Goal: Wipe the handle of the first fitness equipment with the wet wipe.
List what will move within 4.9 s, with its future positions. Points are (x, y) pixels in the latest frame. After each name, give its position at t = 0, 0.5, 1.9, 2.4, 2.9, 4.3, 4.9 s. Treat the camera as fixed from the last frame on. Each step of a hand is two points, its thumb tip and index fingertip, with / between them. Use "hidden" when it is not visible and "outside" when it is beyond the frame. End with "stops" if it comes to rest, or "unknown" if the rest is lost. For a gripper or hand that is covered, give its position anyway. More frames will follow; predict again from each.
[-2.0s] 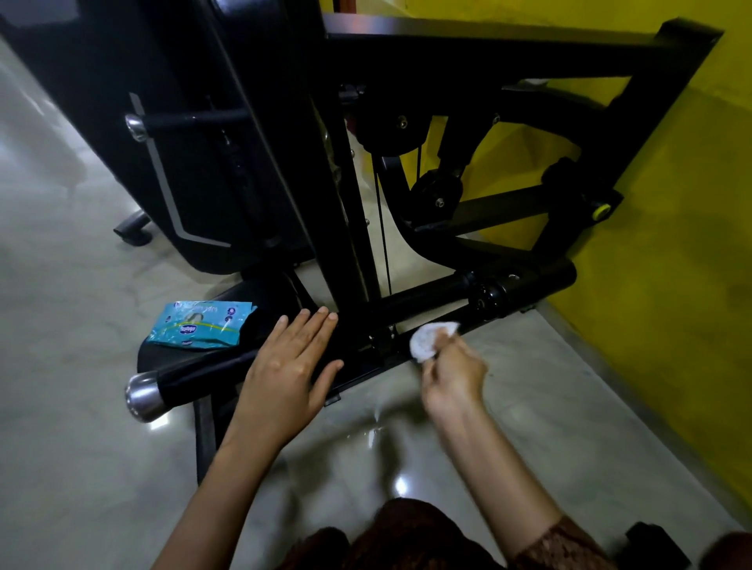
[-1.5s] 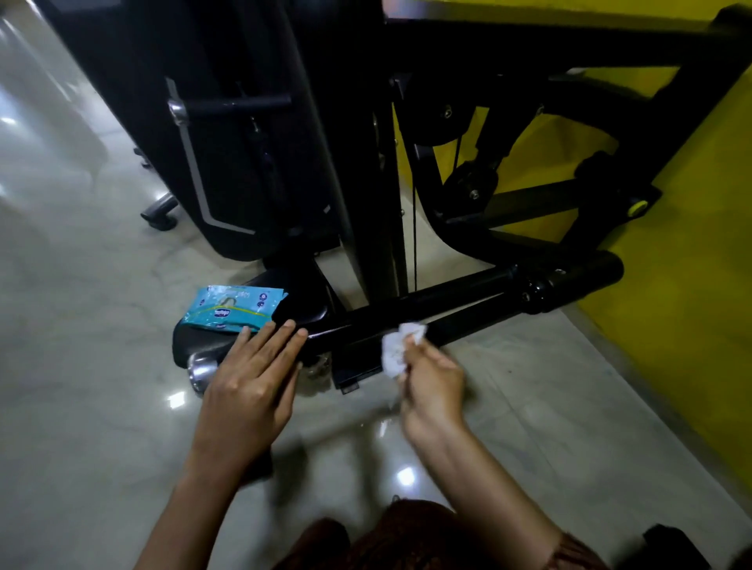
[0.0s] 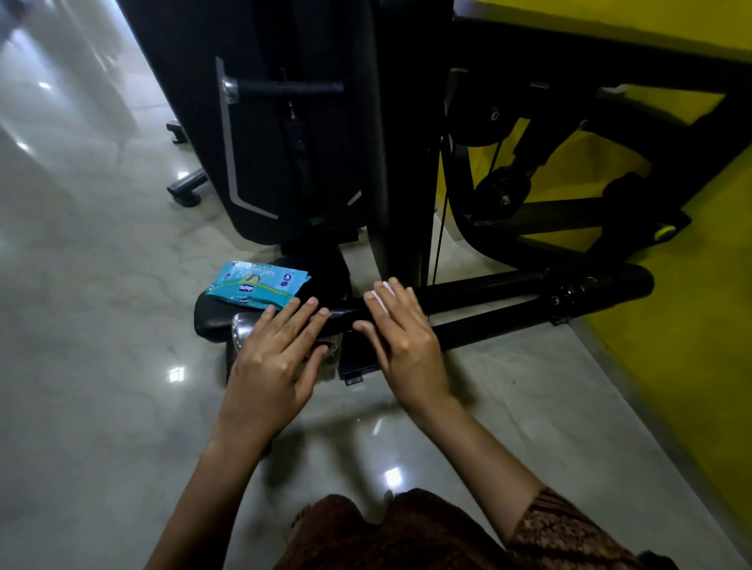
white wet wipe: (383, 294) (327, 311) (365, 312) (309, 327) hidden (460, 280) (487, 279)
left hand: (319, 341)/(319, 306) (296, 345)/(296, 314) (248, 352)/(247, 315) (265, 343)/(254, 313) (291, 336)/(282, 310) (351, 322)/(339, 298) (367, 322)/(353, 296)
right hand: (361, 323)/(365, 297) (347, 339)/(325, 319) (366, 341)/(356, 335) (356, 339)/(318, 324) (370, 328)/(341, 303) (483, 310)/(476, 260) (500, 319)/(488, 267)

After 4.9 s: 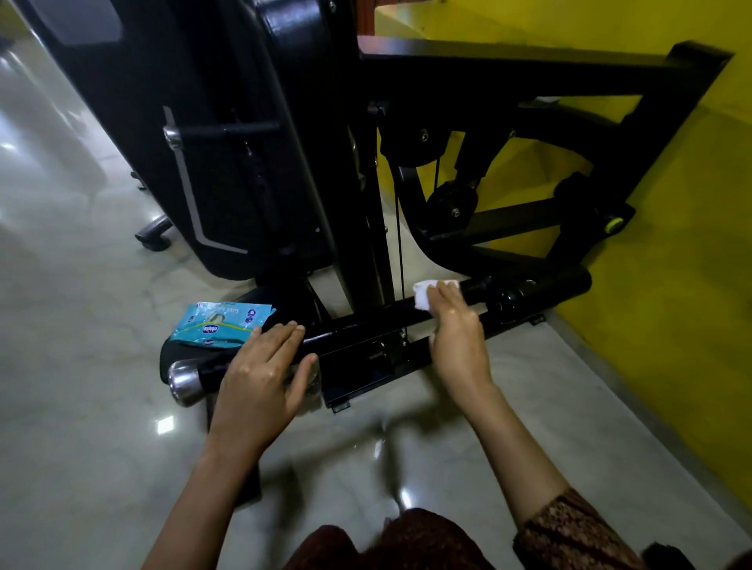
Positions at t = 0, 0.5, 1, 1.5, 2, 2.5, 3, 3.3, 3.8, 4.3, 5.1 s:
white wet wipe: (430, 294) (408, 302) (182, 401) outside outside outside outside (36, 143) (86, 146) (131, 100) (237, 82)
left hand: (309, 354)/(296, 329) (278, 361)/(273, 335) (97, 404)/(104, 377) outside outside outside outside (37, 113)/(50, 100) (96, 123)/(109, 111) (173, 94)/(186, 86) (274, 76)/(286, 70)
right hand: (447, 331)/(430, 282) (405, 352)/(384, 325) (184, 359)/(166, 353) outside outside outside outside (51, 122)/(40, 112) (105, 126)/(90, 115) (149, 80)/(140, 67) (254, 68)/(253, 55)

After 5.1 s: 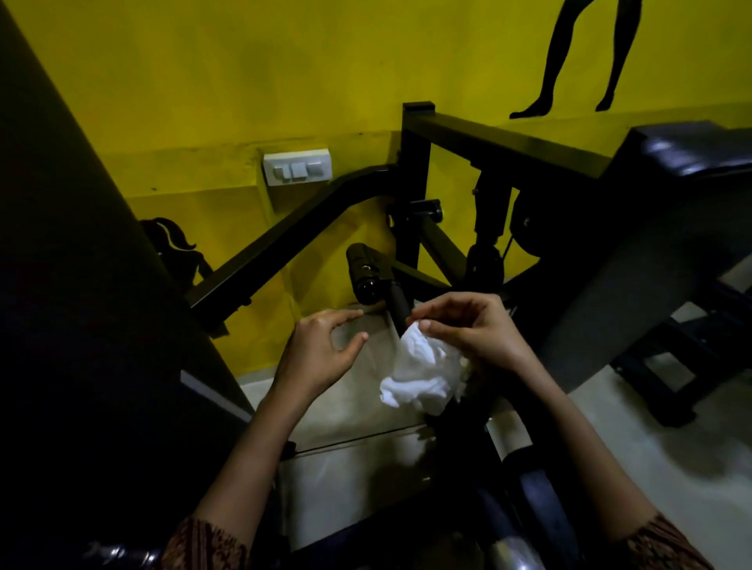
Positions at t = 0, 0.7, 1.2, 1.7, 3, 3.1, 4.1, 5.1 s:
white wet wipe: (422, 371) (403, 299) (382, 310) (402, 316) (407, 307) (413, 316) (377, 303) (407, 321)
left hand: (366, 327)/(361, 306) (378, 280)/(382, 269) (385, 289)/(392, 281) (378, 283)/(390, 271) (378, 282)/(391, 274) (378, 282)/(391, 274) (378, 282)/(390, 274) (403, 317)/(415, 306)
right hand: (417, 329)/(412, 313) (412, 267)/(407, 258) (389, 323)/(382, 309) (408, 318)/(401, 316) (409, 315)/(406, 315) (414, 315)/(410, 318) (387, 317)/(388, 318) (412, 325)/(407, 308)

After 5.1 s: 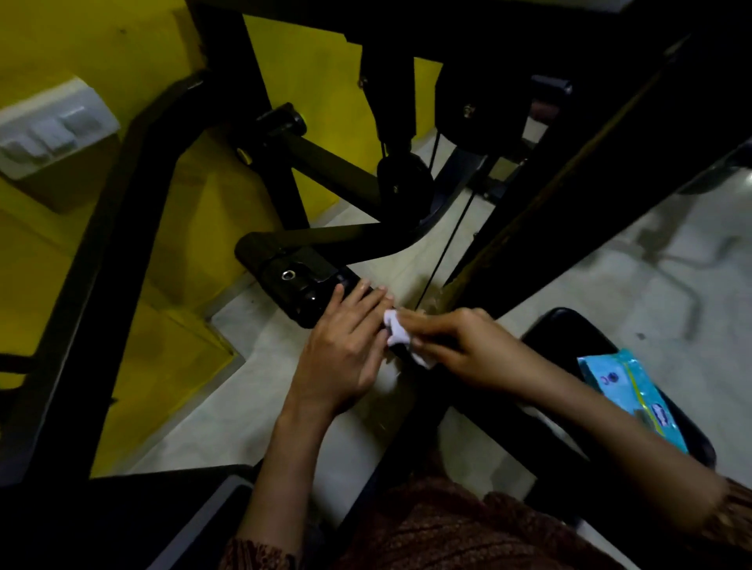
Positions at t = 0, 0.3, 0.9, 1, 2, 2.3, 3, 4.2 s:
white wet wipe: (399, 331) (485, 379) (387, 339) (397, 345) (396, 333) (440, 366) (443, 350) (499, 439)
left hand: (386, 325)/(386, 296) (389, 329)/(386, 295) (369, 316)/(372, 281) (368, 316)/(372, 285) (369, 315)/(374, 287) (370, 315)/(375, 288) (378, 327)/(384, 295) (426, 353)/(431, 328)
right hand: (411, 336)/(388, 311) (477, 371)/(469, 384) (428, 368)/(390, 342) (428, 363)/(399, 344) (410, 356)/(387, 334) (439, 354)/(416, 333) (452, 368)/(466, 390) (524, 447)/(492, 409)

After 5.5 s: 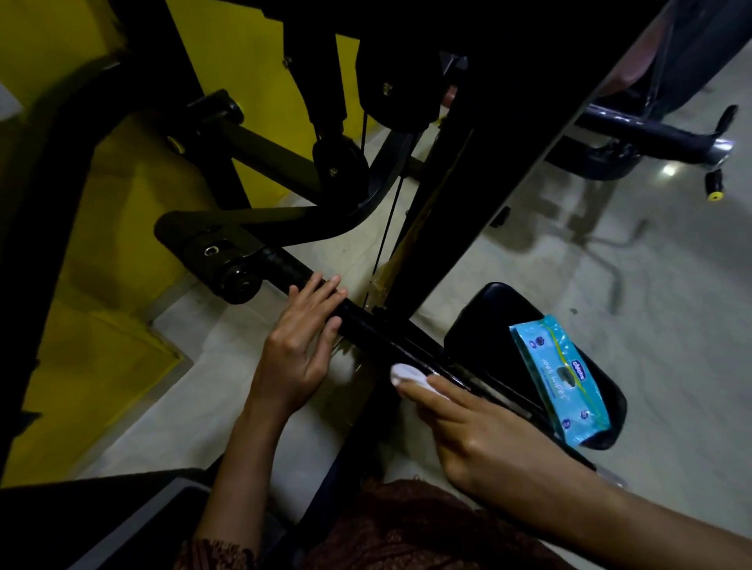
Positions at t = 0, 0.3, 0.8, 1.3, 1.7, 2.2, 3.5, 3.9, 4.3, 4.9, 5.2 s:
white wet wipe: (412, 378) (430, 344) (491, 402) (488, 386) (508, 402) (465, 404) hidden (458, 403) (554, 457) (506, 434) (600, 461)
left hand: (337, 317)/(342, 287) (374, 337)/(380, 306) (405, 350)/(411, 326) (405, 349)/(412, 327) (403, 351)/(410, 326) (399, 351)/(408, 323) (403, 349)/(408, 324) (417, 363)/(423, 332) (456, 388)/(459, 356) stops
right hand: (437, 423)/(435, 427) (438, 368)/(422, 343) (493, 396)/(470, 390) (488, 390)/(466, 373) (517, 391)/(475, 375) (481, 411)/(463, 396) (488, 461)/(471, 447) (483, 408)/(461, 386) (564, 445)/(534, 422) (525, 422)/(513, 396) (604, 546)/(565, 518)

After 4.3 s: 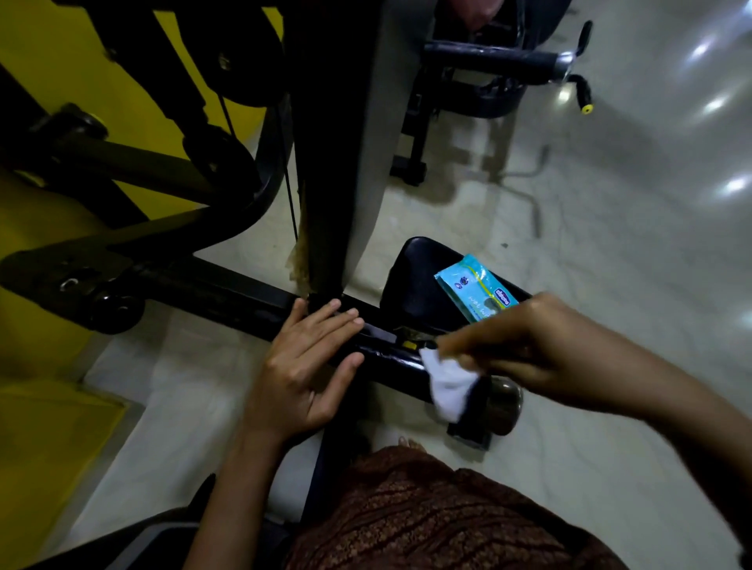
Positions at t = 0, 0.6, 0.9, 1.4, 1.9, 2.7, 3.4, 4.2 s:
white wet wipe: (449, 382) (399, 376) (493, 371) (440, 376) (443, 369) (379, 350) (404, 377) (520, 391)
left hand: (357, 347)/(358, 317) (357, 345)/(358, 319) (355, 347)/(357, 318) (339, 344)/(342, 314) (336, 339)/(342, 315) (335, 344)/(342, 315) (336, 341)/(342, 315) (366, 354)/(365, 321)
right hand: (452, 368)/(430, 356) (409, 359)/(403, 339) (508, 444)/(471, 431) (470, 414)/(442, 399) (468, 422)/(428, 394) (411, 380)/(388, 353) (419, 378)/(396, 352) (537, 385)/(507, 377)

